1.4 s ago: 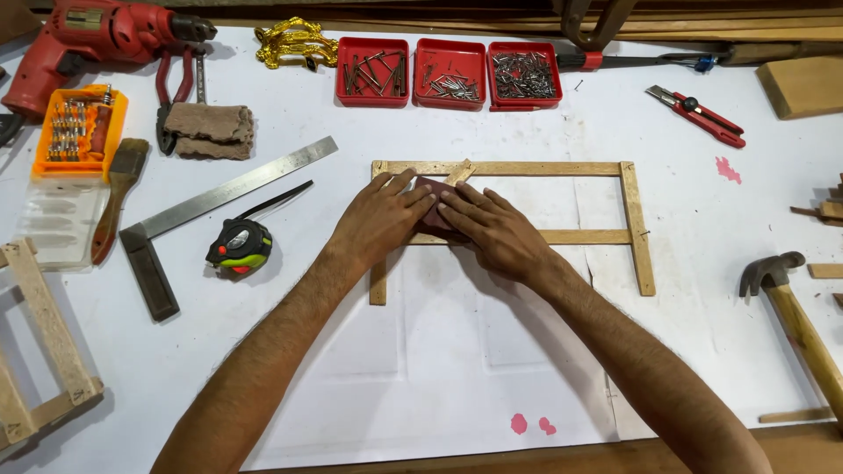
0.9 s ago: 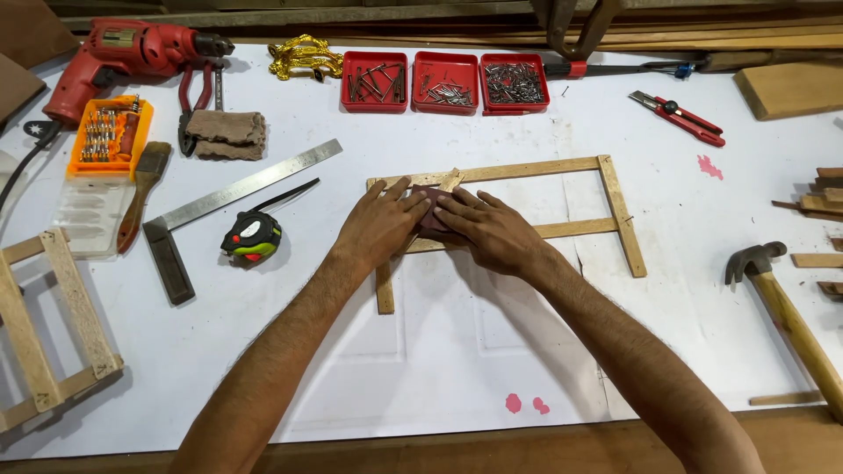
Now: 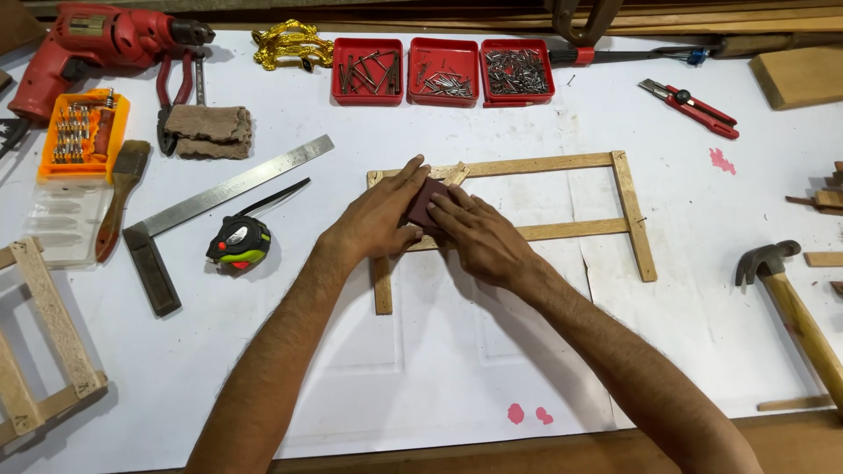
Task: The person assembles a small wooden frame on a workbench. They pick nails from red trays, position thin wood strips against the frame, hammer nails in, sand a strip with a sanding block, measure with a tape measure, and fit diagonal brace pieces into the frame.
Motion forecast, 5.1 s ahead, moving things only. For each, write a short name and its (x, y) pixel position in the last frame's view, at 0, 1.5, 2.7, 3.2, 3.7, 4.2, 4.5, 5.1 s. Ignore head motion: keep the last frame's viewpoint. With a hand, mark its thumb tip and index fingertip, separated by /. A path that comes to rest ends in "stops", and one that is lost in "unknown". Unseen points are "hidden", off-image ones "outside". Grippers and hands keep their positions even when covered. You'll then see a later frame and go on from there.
folded maroon sandpaper: (425, 207) (425, 212) (247, 318) (251, 328) stops
wooden frame with diagonal brace: (503, 205) (504, 205) (448, 278) (448, 278) (511, 222) (514, 213) (510, 208) (507, 205)
left hand: (419, 238)/(424, 165) (415, 248)/(431, 159) (221, 307)/(211, 288) (278, 273)/(267, 257) (408, 268)/(398, 230) (407, 250)/(394, 232) stops
right hand: (442, 236)/(432, 203) (455, 237)/(431, 212) (271, 293)/(277, 280) (327, 258)/(327, 237) (478, 249)/(474, 231) stops

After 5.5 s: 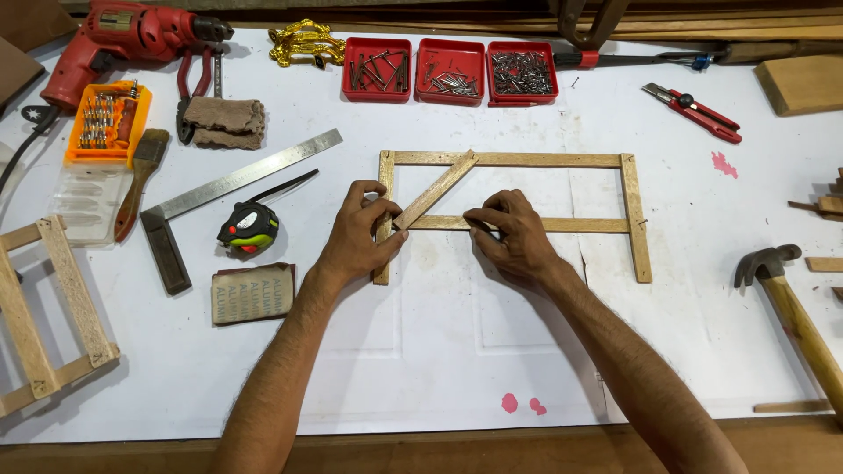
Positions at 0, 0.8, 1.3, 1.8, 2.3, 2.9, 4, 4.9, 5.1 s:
claw hammer with wooden handle: (796, 321) (796, 321) (796, 321) (796, 321) (796, 321) (796, 321) (731, 294) (668, 250) (611, 235)
small metal nail: hidden hidden hidden hidden (534, 63) (604, 98) (782, 241) (610, 160) (506, 154)
left hand: (405, 236)/(397, 213) (447, 156)/(437, 140) (497, 78)/(494, 63) (500, 71)/(500, 59) (517, 73)/(518, 58) (607, 107)/(603, 98) (774, 241)/(779, 235) (606, 164)/(614, 153) (505, 161)/(508, 143)
right hand: (473, 232)/(467, 219) (525, 166)/(527, 155) (539, 66)/(533, 60) (525, 63)/(528, 63) (534, 62)/(540, 67) (609, 100)/(599, 112) (758, 285)/(791, 268) (668, 220)/(663, 217) (588, 204)/(586, 193)

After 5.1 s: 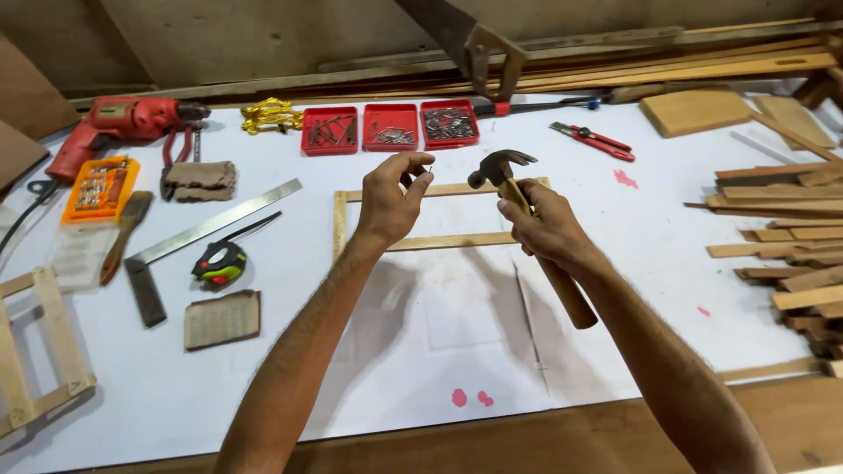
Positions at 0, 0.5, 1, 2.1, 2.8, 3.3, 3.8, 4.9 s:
claw hammer with wooden handle: (539, 237) (437, 234) (436, 293) (422, 283) (422, 283) (425, 289) (422, 254) (402, 256)
small metal nail: (431, 169) (332, 210) (333, 224) hidden hidden (328, 230) (343, 244) (344, 246)
left hand: (431, 174)/(431, 159) (331, 215)/(328, 211) (331, 227)/(331, 223) (477, 239)/(477, 236) (440, 224)/(439, 221) (326, 233)/(327, 229) (340, 244)/(340, 241) (345, 244)/(340, 246)
right hand: (501, 202)/(504, 197) (390, 232)/(405, 219) (393, 316)/(402, 292) (540, 240)/(554, 220) (507, 230)/(521, 206) (405, 306)/(410, 286) (401, 240)/(406, 253) (382, 250)/(382, 233)

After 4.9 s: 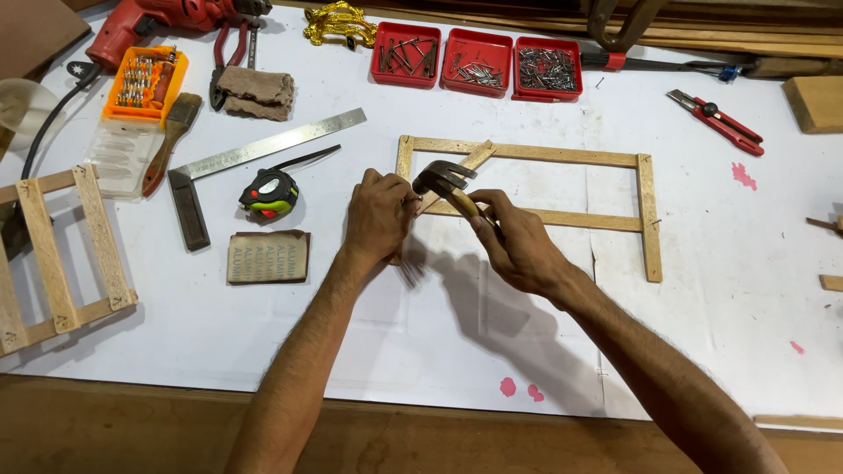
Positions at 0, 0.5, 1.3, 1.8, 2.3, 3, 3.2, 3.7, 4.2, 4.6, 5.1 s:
claw hammer with wooden handle: (489, 229) (484, 232) (490, 224) (486, 231) (480, 235) (494, 224) (485, 240) (595, 223) (743, 283) (762, 302) (768, 319)
left hand: (420, 201)/(413, 202) (419, 205)/(414, 203) (426, 209)/(414, 176) (422, 209)/(412, 180) (422, 211)/(410, 181) (422, 214)/(411, 183) (422, 214)/(410, 182) (518, 198)/(513, 147) (734, 239)/(748, 196) (722, 262)/(727, 237) (676, 226)/(683, 196)
right hand: (474, 221)/(473, 200) (471, 225)/(471, 210) (476, 219)/(475, 194) (473, 226)/(469, 210) (470, 229)/(467, 213) (479, 222)/(477, 199) (470, 232)/(467, 211) (589, 220)/(592, 201) (745, 270)/(761, 254) (765, 290)/(783, 280) (675, 235)/(686, 233)

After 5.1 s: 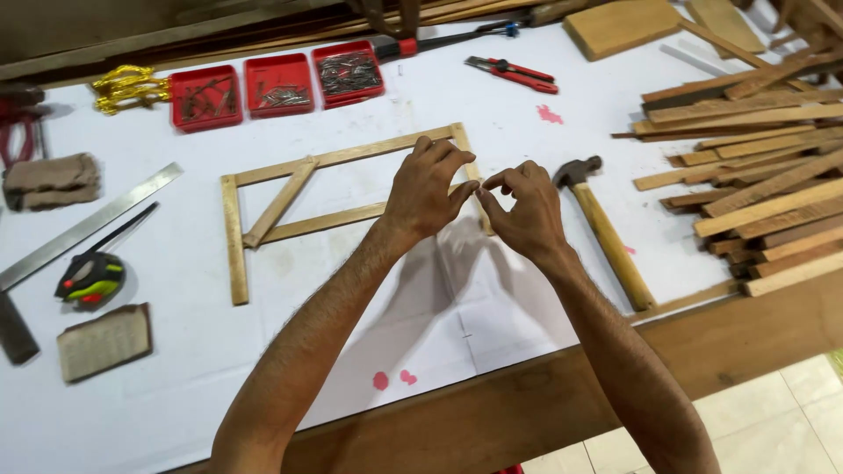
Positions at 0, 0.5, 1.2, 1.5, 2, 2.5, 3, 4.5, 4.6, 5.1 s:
folded maroon sandpaper: (105, 342) (105, 342) (105, 342) (105, 342) (105, 342) (105, 342) (108, 353) (384, 176) (378, 166) (302, 198)
left hand: (475, 187)/(469, 159) (256, 221)/(241, 204) (243, 218)/(224, 208) (240, 218)/(223, 207) (242, 219)/(221, 209) (158, 277)/(139, 267) (128, 359)/(73, 346) (359, 178)/(367, 171) (348, 168)/(356, 159) (292, 209)/(303, 195)
right hand: (480, 195)/(489, 190) (301, 240)/(308, 230) (287, 242)/(289, 230) (289, 241)/(289, 231) (285, 247)/(286, 238) (217, 263)/(221, 250) (135, 349)/(138, 321) (412, 173)/(408, 163) (412, 169)/(389, 128) (325, 209)/(305, 192)

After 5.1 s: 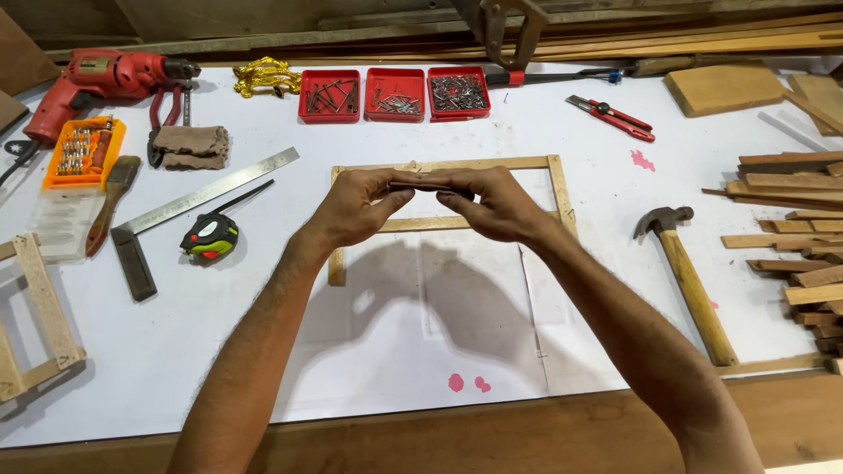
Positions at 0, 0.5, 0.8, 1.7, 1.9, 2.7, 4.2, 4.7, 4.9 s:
folded maroon sandpaper: (421, 186) (381, 205) (386, 188) (382, 196) (388, 188) (392, 194) (269, 224) (267, 242) (283, 227)
left hand: (411, 194)/(419, 184) (363, 231)/(354, 207) (359, 231)/(346, 202) (374, 219)/(374, 197) (372, 220)/(374, 188) (374, 229)/(373, 184) (265, 246)/(243, 227) (272, 255)/(240, 233) (301, 234)/(273, 214)
right hand: (440, 199)/(423, 181) (391, 230)/(375, 204) (413, 224)/(382, 191) (393, 223)/(380, 197) (395, 222)/(384, 191) (404, 221)/(395, 195) (287, 200)/(288, 180) (286, 223)/(279, 212) (310, 199)/(310, 192)

